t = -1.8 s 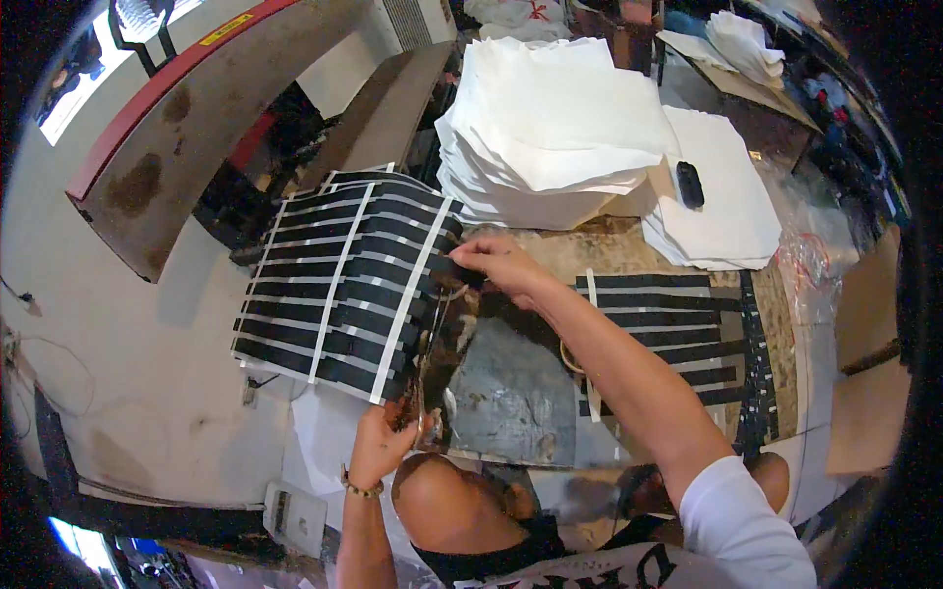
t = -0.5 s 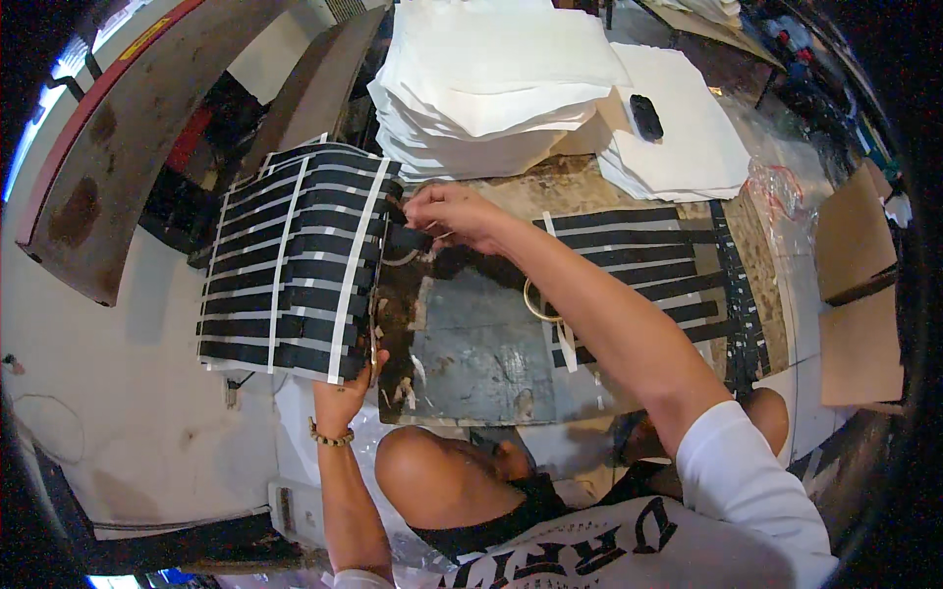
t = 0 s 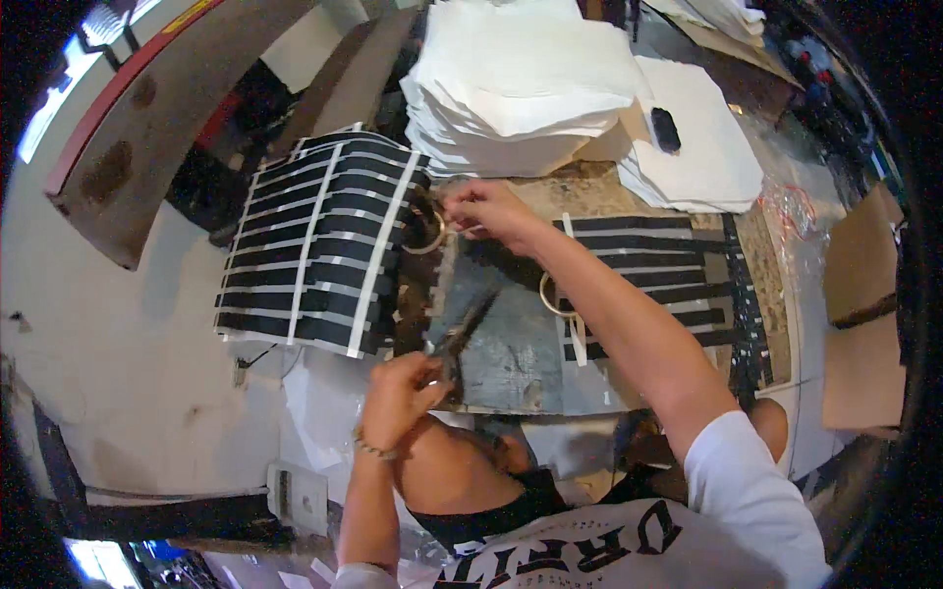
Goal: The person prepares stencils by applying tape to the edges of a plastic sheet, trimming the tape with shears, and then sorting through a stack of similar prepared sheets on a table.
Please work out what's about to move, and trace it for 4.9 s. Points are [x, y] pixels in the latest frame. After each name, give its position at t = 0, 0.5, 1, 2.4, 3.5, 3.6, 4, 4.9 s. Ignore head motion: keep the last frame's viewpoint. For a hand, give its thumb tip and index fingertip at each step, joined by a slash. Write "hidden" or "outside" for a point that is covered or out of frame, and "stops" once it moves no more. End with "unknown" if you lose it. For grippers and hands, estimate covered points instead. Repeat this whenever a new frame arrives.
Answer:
metal shears: [458, 342] [482, 334] stops
plastic sheet with taped black strips: [277, 243] [277, 243] [277, 243] [542, 66] [545, 79] [545, 79] [545, 79] hidden
plastic sheet with taped black strips: [343, 247] [343, 247] [343, 247] [343, 247] [362, 260] [371, 263] [413, 266] [543, 86]
left hand: [439, 385]/[435, 368] [426, 365]/[421, 358] [311, 335]/[285, 314] [337, 366]/[319, 329] [365, 394]/[347, 380] [332, 379]/[328, 375] [361, 364]/[354, 367] [501, 139]/[481, 142]
right hand: [448, 206]/[446, 207] [390, 221]/[399, 221] [357, 258]/[377, 240] [590, 42]/[578, 21] [448, 195]/[452, 194] [460, 197]/[462, 192] [502, 190]/[502, 183] [634, 60]/[631, 65]

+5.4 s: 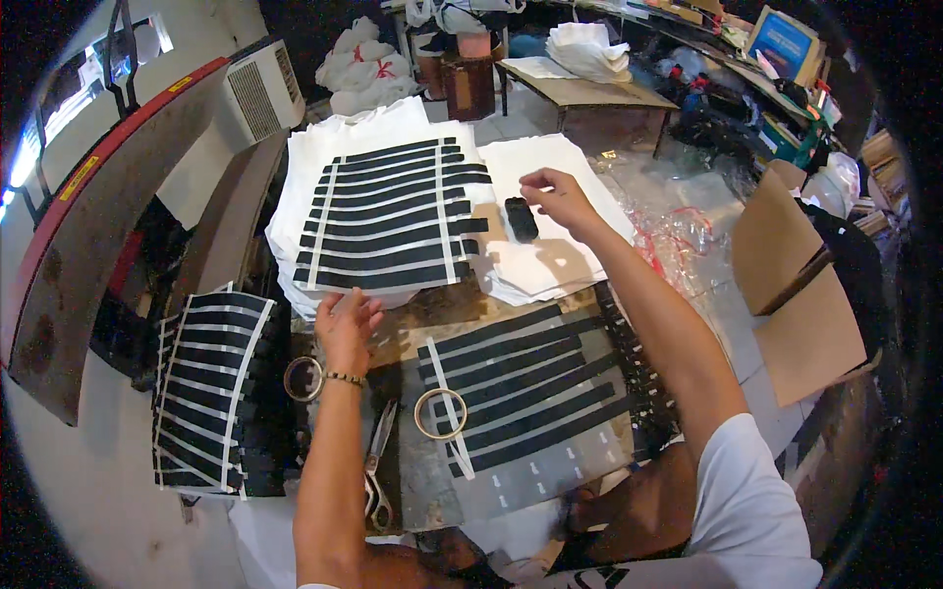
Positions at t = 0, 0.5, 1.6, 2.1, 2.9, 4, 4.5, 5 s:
black strip with white printed label: hidden hidden hidden [640, 365] [552, 322] [477, 183] stops
left hand: [357, 290]/[342, 288] [351, 405]/[346, 401] [392, 484]/[382, 472] [386, 479]/[377, 476] [538, 331]/[530, 300] [446, 197]/[446, 187] [453, 176]/[452, 172] [442, 178]/[437, 175]
right hand: [524, 190]/[526, 184] [568, 330]/[565, 319] [552, 448]/[548, 428] [635, 356]/[650, 335] [573, 324]/[569, 311] [493, 182]/[493, 177] [478, 167]/[478, 162] [493, 177]/[490, 173]

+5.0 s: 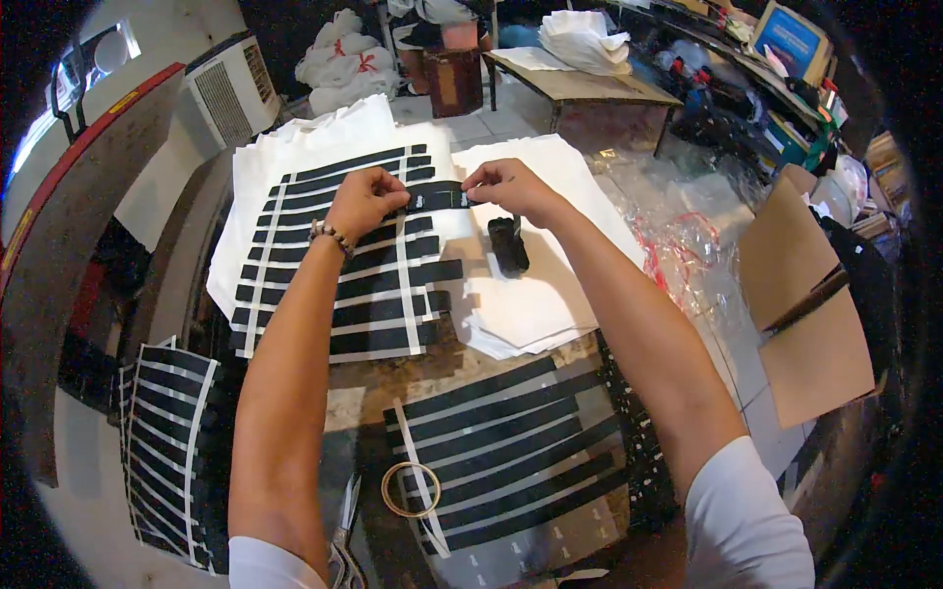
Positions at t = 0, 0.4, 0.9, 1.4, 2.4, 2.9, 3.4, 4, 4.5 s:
black strip with white printed label: [441, 200] [440, 199] [441, 183] [422, 179] [445, 200] [450, 202] [451, 203] [475, 202] [646, 421]
left hand: [403, 198]/[397, 194] [398, 198]/[398, 191] [396, 184]/[391, 180] [382, 178]/[383, 174] [407, 199]/[399, 191] [408, 201]/[398, 194] [409, 203]/[400, 193] [407, 184]/[404, 175] [469, 494]/[464, 474]
right hand: [466, 196]/[463, 190] [471, 194]/[468, 190] [472, 175]/[472, 172] [459, 164]/[463, 165] [481, 190]/[483, 186] [481, 195]/[484, 188] [480, 196]/[482, 188] [498, 188]/[505, 195] [651, 364]/[651, 377]

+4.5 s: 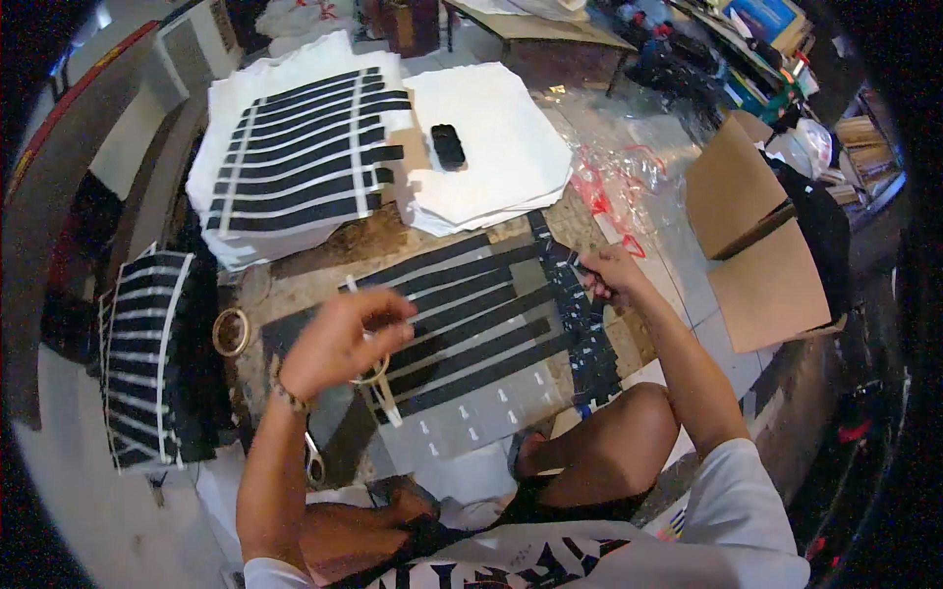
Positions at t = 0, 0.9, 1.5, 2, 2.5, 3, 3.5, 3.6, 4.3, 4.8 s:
plastic sheet with taped black strips: [144, 358] [153, 357] [155, 356] [144, 360] [166, 220] [330, 152] [262, 172] stops
plastic sheet with taped black strips: hidden hidden hidden hidden [138, 384] [138, 384] [141, 374] [139, 379] [60, 394] [136, 180]
black strip with white printed label: [575, 287] [563, 271] [559, 290] stops
left hand: [407, 333]/[403, 318] [112, 394]/[102, 391] [123, 379]/[110, 378] [126, 371]/[104, 354] [128, 260]/[126, 246] [126, 215]/[126, 207] [118, 387]/[111, 385] [119, 390]/[113, 388] [47, 327]/[35, 317] [101, 91]/[96, 89]
right hand: [581, 250]/[583, 263] [551, 223]/[562, 218] [193, 276]/[204, 282] [144, 271]/[151, 260] [205, 92]/[218, 85] [355, 71]/[375, 48] [181, 316]/[182, 305] [174, 326]/[175, 311] [152, 335]/[160, 303] [242, 148]/[278, 123]

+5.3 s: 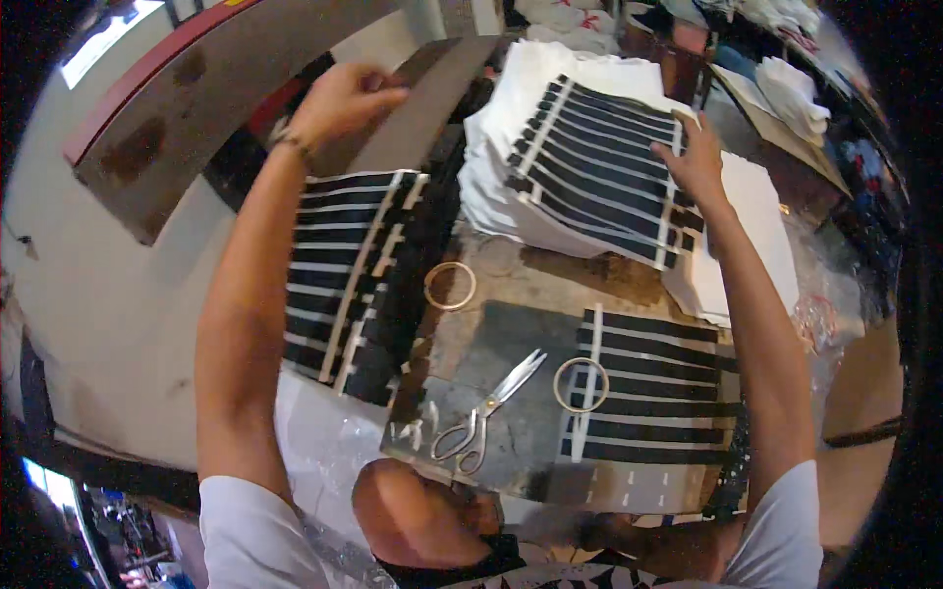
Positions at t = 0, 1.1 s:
plastic sheet with taped black strips: [607, 169] [582, 172]
plastic sheet with taped black strips: [324, 272] [211, 293]
left hand: [393, 99]/[379, 88] [236, 205]/[224, 197]
right hand: [647, 142]/[670, 115] [388, 285]/[396, 265]

